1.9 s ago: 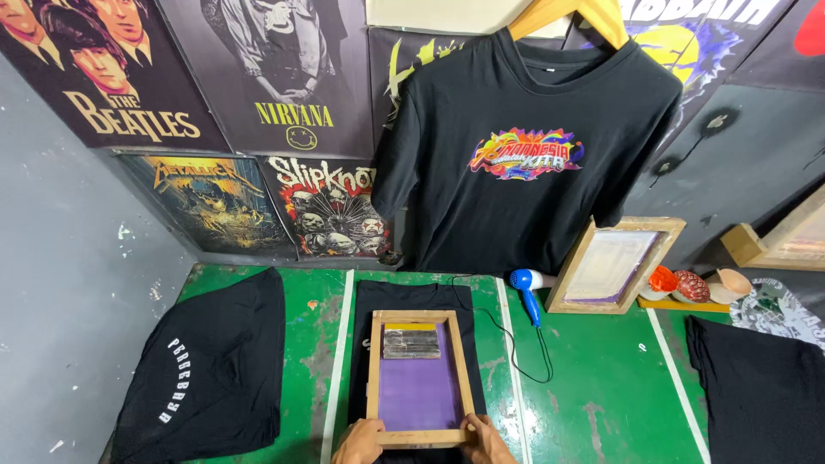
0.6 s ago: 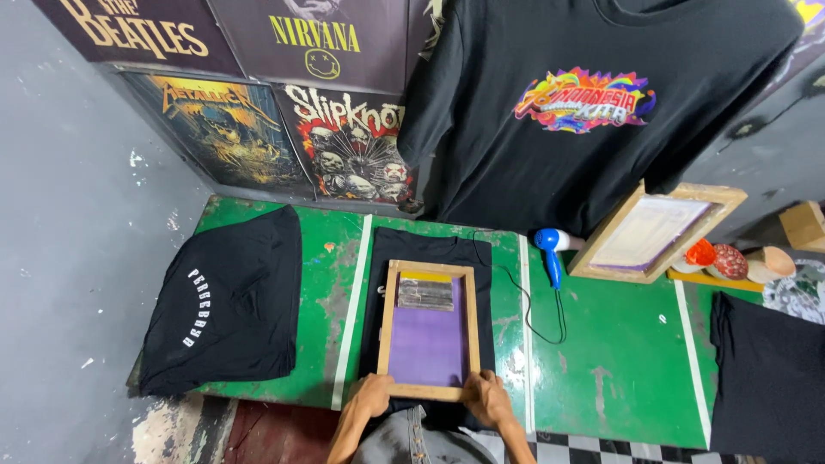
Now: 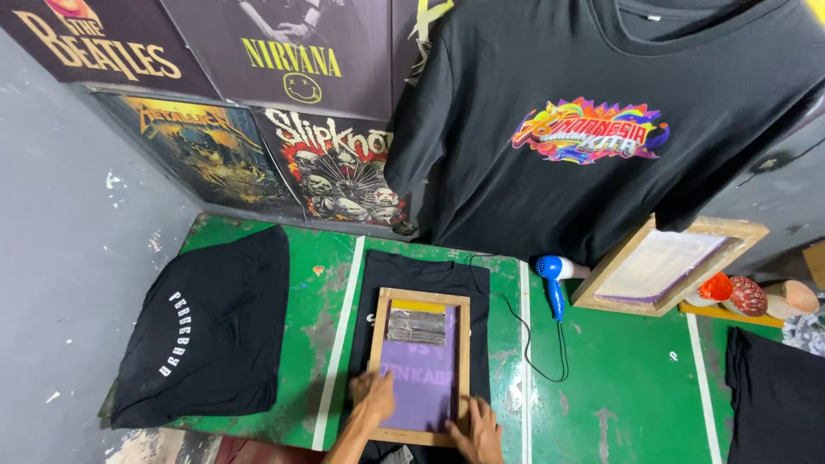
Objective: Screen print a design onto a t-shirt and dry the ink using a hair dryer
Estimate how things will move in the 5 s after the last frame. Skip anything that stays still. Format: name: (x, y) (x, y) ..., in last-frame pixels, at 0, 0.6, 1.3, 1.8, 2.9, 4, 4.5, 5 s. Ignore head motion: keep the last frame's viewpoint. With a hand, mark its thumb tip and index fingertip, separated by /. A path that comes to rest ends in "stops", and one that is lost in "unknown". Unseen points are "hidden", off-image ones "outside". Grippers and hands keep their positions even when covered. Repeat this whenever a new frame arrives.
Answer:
squeegee with yellow blade: (416, 322) (420, 323) (419, 317) (407, 408) (415, 356) (419, 356) (414, 381) (420, 327)
left hand: (388, 394)/(392, 370) (418, 331)/(424, 309) (423, 329)/(424, 306) (411, 420)/(411, 396) (421, 363)/(422, 361) (429, 359)/(428, 352) (422, 390)/(423, 387) (428, 333)/(430, 324)
right hand: (446, 425)/(463, 397) (460, 393)/(473, 381) (462, 397)/(470, 384) (461, 396)/(469, 385) (464, 395)/(472, 382) (465, 396)/(473, 382) (460, 396)/(468, 384) (461, 400)/(468, 387)

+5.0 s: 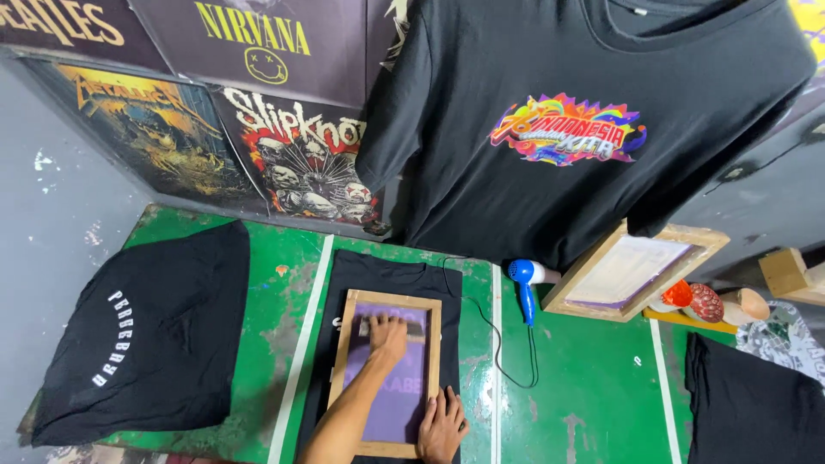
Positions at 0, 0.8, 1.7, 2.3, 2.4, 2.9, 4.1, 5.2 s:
squeegee with yellow blade: (391, 327) (392, 332) (378, 393) (396, 327) (396, 331) stops
left hand: (399, 334)/(401, 325) (397, 337)/(397, 336) (383, 406)/(381, 402) (398, 339)/(405, 314) (389, 354)/(403, 319) (375, 416)/(362, 384) (339, 433)/(339, 417) (336, 449)/(338, 432)
right hand: (431, 402)/(439, 389) (429, 400)/(438, 389) (432, 402)/(440, 390) (435, 399)/(444, 387) (435, 398)/(445, 386) (433, 395)/(448, 379) (423, 448)/(425, 425) (418, 459)/(420, 439)

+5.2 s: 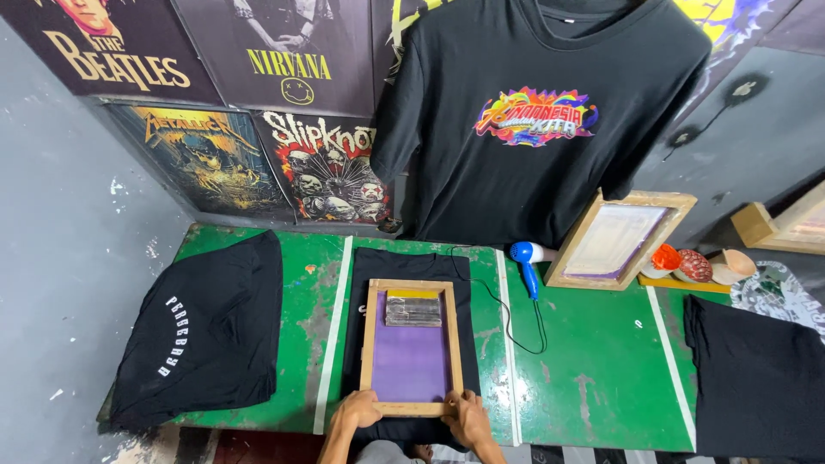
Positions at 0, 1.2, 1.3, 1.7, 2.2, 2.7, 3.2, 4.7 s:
squeegee with yellow blade: (414, 308) (416, 297) (416, 291) (418, 315) (416, 373) (415, 297) (411, 391) (414, 297)
left hand: (373, 416)/(374, 405) (409, 318)/(410, 294) (411, 312)/(411, 308) (412, 332)/(413, 318) (411, 392)/(409, 391) (408, 310)/(408, 307) (399, 409)/(400, 389) (408, 310)/(408, 307)
right hand: (447, 420)/(447, 403) (444, 361)/(456, 348) (444, 361)/(455, 348) (451, 361)/(454, 350) (456, 356)/(458, 347) stops

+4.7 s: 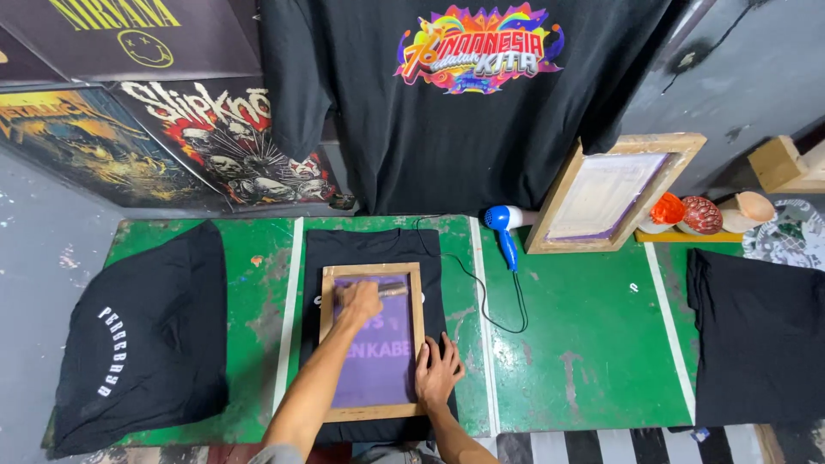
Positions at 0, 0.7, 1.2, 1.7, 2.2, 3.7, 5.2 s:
squeegee with yellow blade: (371, 291) (369, 395) (372, 292) (372, 401) (369, 300) (362, 303) (362, 303)
left hand: (372, 301)/(373, 297) (366, 405)/(373, 400) (374, 300)/(372, 296) (368, 414)/(371, 398) (364, 310)/(365, 291) (322, 418)/(325, 392) (332, 416)/(312, 392)
right hand: (423, 348)/(426, 339) (423, 348)/(426, 340) (423, 348)/(427, 341) (422, 348)/(426, 340) (425, 351)/(428, 342) (409, 417)/(405, 387) (414, 358)/(434, 345)

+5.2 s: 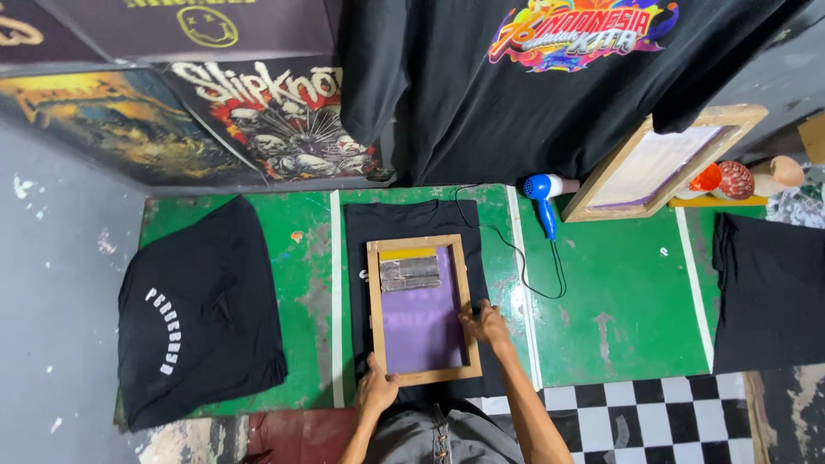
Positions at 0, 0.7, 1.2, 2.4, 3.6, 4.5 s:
wooden screen frame with purple mesh: (421, 309) (421, 318) (480, 335) (607, 308) (631, 300) (631, 300)
blue and white hair dryer: (541, 193) (541, 193) (541, 193) (541, 193) (551, 192) (537, 302)
left hand: (392, 376)/(368, 356) (388, 305)/(375, 310) (455, 338)/(436, 346) (593, 295)/(576, 304) (534, 250)/(524, 241) (556, 317)/(542, 316)
right hand: (462, 319)/(480, 306) (463, 332)/(476, 313) (552, 332)/(552, 322) (676, 315)/(683, 305) (550, 233)/(561, 221) (553, 342)/(559, 313)

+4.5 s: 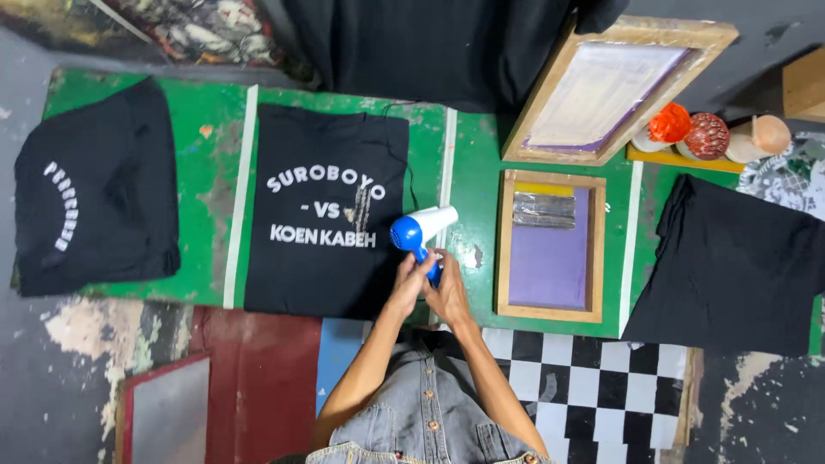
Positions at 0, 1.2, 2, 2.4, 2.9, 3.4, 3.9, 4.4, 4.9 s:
blue and white hair dryer: (415, 233) (332, 226) (273, 180) (265, 231) (253, 195) (239, 163) (259, 196) (280, 213) (250, 156)
left hand: (435, 251)/(430, 250) (271, 243)/(270, 221) (283, 233)/(288, 204) (266, 204)/(255, 177) (280, 219)/(264, 186) (278, 218)/(280, 197) (291, 204)/(277, 175) (284, 195)/(267, 166) (280, 202)/(290, 182)
right hand: (419, 276)/(435, 247) (325, 242)/(333, 260) (262, 200)/(274, 214) (259, 256)/(275, 265) (242, 219)/(259, 224) (233, 194)/(249, 201) (252, 222)/(269, 227) (271, 239)/(286, 241) (238, 183)/(256, 187)

